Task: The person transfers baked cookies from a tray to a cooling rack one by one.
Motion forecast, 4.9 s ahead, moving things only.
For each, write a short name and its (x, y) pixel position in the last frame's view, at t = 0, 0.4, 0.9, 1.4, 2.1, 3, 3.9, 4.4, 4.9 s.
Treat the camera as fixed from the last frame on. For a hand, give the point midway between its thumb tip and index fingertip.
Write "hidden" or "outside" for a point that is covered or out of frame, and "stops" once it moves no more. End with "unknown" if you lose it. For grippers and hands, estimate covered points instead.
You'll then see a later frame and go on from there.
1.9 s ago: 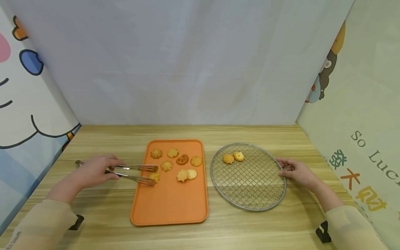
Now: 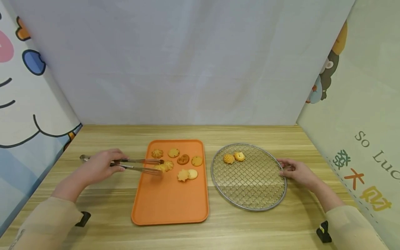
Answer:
metal tongs: (124, 163) (130, 157) (138, 147) (151, 139) (175, 135) (197, 143) (200, 156) stops
yellow swirl cookie: (160, 168) (166, 161) (175, 151) (188, 143) (210, 141) (230, 151) (228, 167) (227, 168) (225, 170)
left hand: (130, 162) (134, 155) (142, 146) (154, 138) (175, 136) (196, 143) (199, 156) stops

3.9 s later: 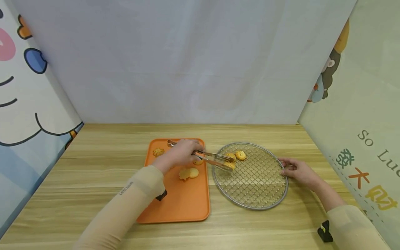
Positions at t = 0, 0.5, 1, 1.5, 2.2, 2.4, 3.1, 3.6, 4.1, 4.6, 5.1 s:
metal tongs: (201, 155) (200, 154) (199, 155) (193, 151) (175, 140) (167, 138) (146, 144) (136, 154) (135, 163) stops
left hand: (201, 154) (200, 155) (199, 156) (194, 149) (177, 140) (170, 138) (151, 143) (141, 153) (141, 161) stops

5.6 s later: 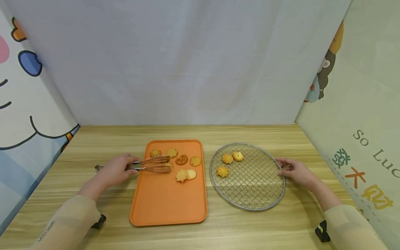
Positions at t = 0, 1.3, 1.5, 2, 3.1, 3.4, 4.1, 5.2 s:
metal tongs: (136, 166) (136, 161) (136, 159) (140, 154) (169, 156) (179, 158) (197, 165) (203, 177)
golden swirl cookie: (168, 165) (169, 159) (170, 157) (175, 151) (205, 152) (215, 155) (231, 166) (233, 185)
left hand: (140, 164) (140, 159) (140, 158) (144, 154) (171, 156) (181, 158) (196, 164) (203, 173)

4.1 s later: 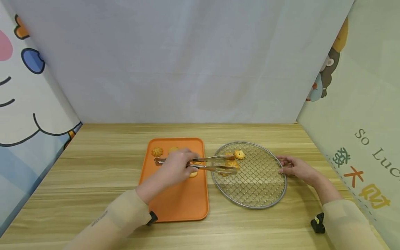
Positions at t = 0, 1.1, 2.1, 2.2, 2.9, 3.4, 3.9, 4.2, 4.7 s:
metal tongs: (198, 163) (204, 175) (202, 173) (201, 172) (191, 160) (179, 149) (169, 142) (161, 138) (148, 137)
golden swirl cookie: (233, 165) (234, 183) (232, 186) stops
left hand: (197, 162) (204, 172) (203, 171) (202, 170) (192, 159) (184, 150) (173, 142) (165, 138) (154, 137)

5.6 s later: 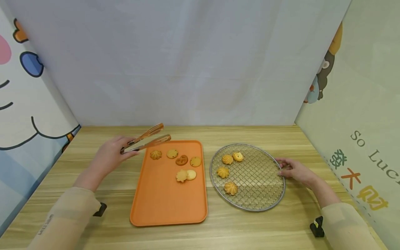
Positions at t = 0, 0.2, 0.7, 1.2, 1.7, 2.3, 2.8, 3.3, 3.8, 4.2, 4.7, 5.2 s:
metal tongs: (132, 145) (130, 148) (128, 154) (126, 157) (127, 157) (127, 157) (128, 155) (130, 152) (135, 146) (142, 142) (153, 136) (171, 134)
browned swirl cookie: (156, 154) (156, 154) (156, 154) (156, 154) (156, 154) (156, 152) (158, 148) (161, 144) (166, 138) (175, 134) (187, 128) (207, 127)
left hand: (139, 146) (137, 149) (134, 155) (134, 156) (134, 157) (135, 156) (136, 155) (139, 151) (142, 147) (149, 143) (158, 136) (176, 135)

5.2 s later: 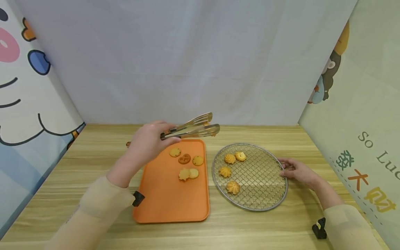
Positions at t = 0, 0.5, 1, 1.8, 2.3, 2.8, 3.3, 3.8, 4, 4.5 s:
metal tongs: (174, 133) (196, 137) (212, 146) (220, 156) (221, 164) (218, 165) (217, 164) (212, 163) (210, 160) (198, 151)
browned swirl cookie: (209, 126) (230, 134) (244, 144) (246, 159) (244, 170) (240, 173) stops
left hand: (179, 134) (198, 137) (213, 146) (221, 157) (221, 162) (218, 164) (218, 164) (213, 162) (211, 159) (201, 151)

